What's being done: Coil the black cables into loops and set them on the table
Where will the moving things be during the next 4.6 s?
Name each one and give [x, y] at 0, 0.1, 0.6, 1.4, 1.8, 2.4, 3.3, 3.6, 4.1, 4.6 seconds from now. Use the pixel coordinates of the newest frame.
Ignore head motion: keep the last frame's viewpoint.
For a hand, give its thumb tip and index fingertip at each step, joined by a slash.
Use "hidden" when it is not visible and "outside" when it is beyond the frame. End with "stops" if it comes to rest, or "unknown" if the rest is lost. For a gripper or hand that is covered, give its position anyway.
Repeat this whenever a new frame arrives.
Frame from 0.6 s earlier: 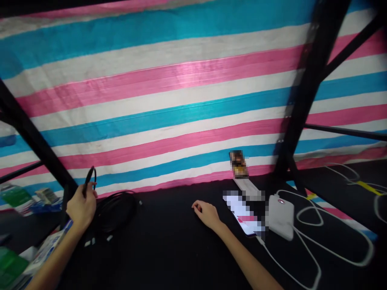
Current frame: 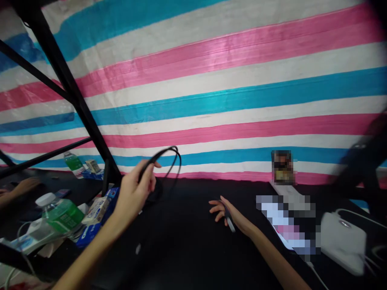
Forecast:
black cable: [160, 173] [175, 198] [199, 254] [193, 236] [181, 186] [188, 169] [195, 170] [204, 176] [200, 177] [188, 159]
left hand: [154, 168]/[160, 167] [172, 194]/[177, 193] [174, 212]/[172, 209] [185, 224]/[187, 222] [166, 178]/[168, 174] [166, 154]/[165, 159] [174, 161]/[174, 176] unknown
right hand: [220, 197]/[210, 203] [221, 196]/[207, 206] [213, 207]/[210, 208] [206, 227]/[210, 231] [199, 176]/[195, 176] [214, 156]/[205, 160] [212, 158]/[199, 162] [219, 162]/[211, 159] [248, 154]/[240, 159] [299, 148]/[287, 150]

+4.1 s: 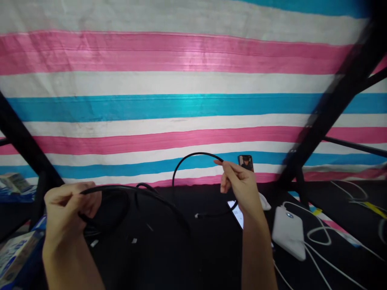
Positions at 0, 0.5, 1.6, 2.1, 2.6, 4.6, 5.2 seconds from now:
black cable: [172, 193] [158, 172] [171, 186] [189, 177] [184, 187] [207, 180] [216, 195]
left hand: [94, 191]/[88, 202] [13, 174]/[40, 203] [116, 188]/[114, 198] unknown
right hand: [223, 163]/[215, 167] [266, 156]/[255, 157] [188, 173]/[198, 172] [219, 162]/[234, 167] [205, 181]/[217, 184] [265, 157]/[260, 164] [272, 162]/[259, 168]

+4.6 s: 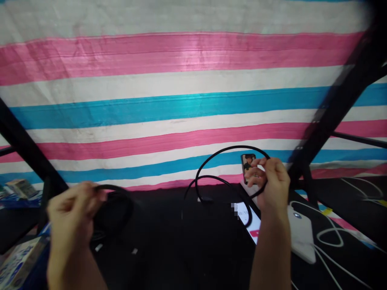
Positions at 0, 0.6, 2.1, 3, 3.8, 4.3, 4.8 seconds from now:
black cable: [209, 184] [218, 200] [215, 181] [162, 214] [156, 215] [207, 227] [176, 191]
right hand: [269, 159]/[264, 166] [277, 165]/[262, 171] [280, 159]/[270, 161] [181, 189]/[180, 197] [184, 190]/[181, 195] [203, 181]/[190, 199] [205, 184]/[213, 201]

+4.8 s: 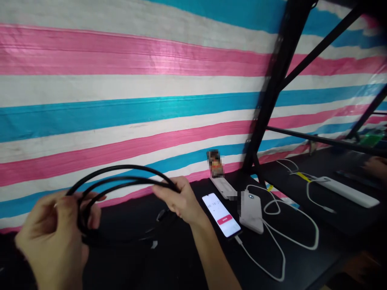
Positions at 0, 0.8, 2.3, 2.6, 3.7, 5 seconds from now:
black cable: [124, 201] [142, 190] [131, 181] [134, 183] [154, 214] [156, 220]
left hand: [94, 188]/[86, 189] [125, 180]/[120, 200] [87, 181]/[101, 205] [99, 173]/[110, 190] [140, 209]/[131, 215] unknown
right hand: [155, 188]/[165, 203] [172, 159]/[159, 169] [160, 170]/[173, 185] [164, 162]/[164, 174] [169, 199]/[170, 194] [172, 199]/[173, 191]

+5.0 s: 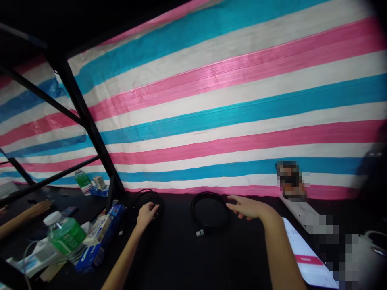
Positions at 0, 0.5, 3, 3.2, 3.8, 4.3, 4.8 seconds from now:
black cable: hidden [129, 202] hidden hidden hidden [209, 193] [204, 188]
right hand: [227, 204]/[227, 197] [221, 213]/[220, 203] [219, 215]/[214, 224] [211, 225]/[208, 233] [226, 193]/[207, 200] [246, 174]/[233, 174] [331, 176]/[311, 185]

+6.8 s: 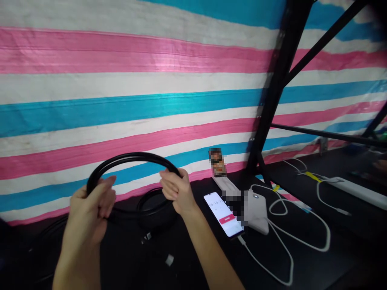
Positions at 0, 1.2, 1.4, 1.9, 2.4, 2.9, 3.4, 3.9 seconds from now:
black cable: [134, 185] [147, 186] [151, 189] [149, 196] [137, 174] [145, 167] [149, 186] [156, 199]
left hand: [120, 177]/[100, 200] [132, 172]/[132, 180] [147, 178]/[138, 188] [151, 189]/[129, 208] [121, 173]/[119, 193] [129, 170]/[131, 180] [138, 195]/[136, 201] [150, 212]/[142, 228]
right hand: [158, 171]/[176, 187] [156, 166]/[157, 154] [161, 162]/[161, 171] [153, 177]/[149, 178] [150, 177]/[156, 180] [157, 173]/[161, 179] [159, 190]/[165, 196] [169, 204]/[174, 203]

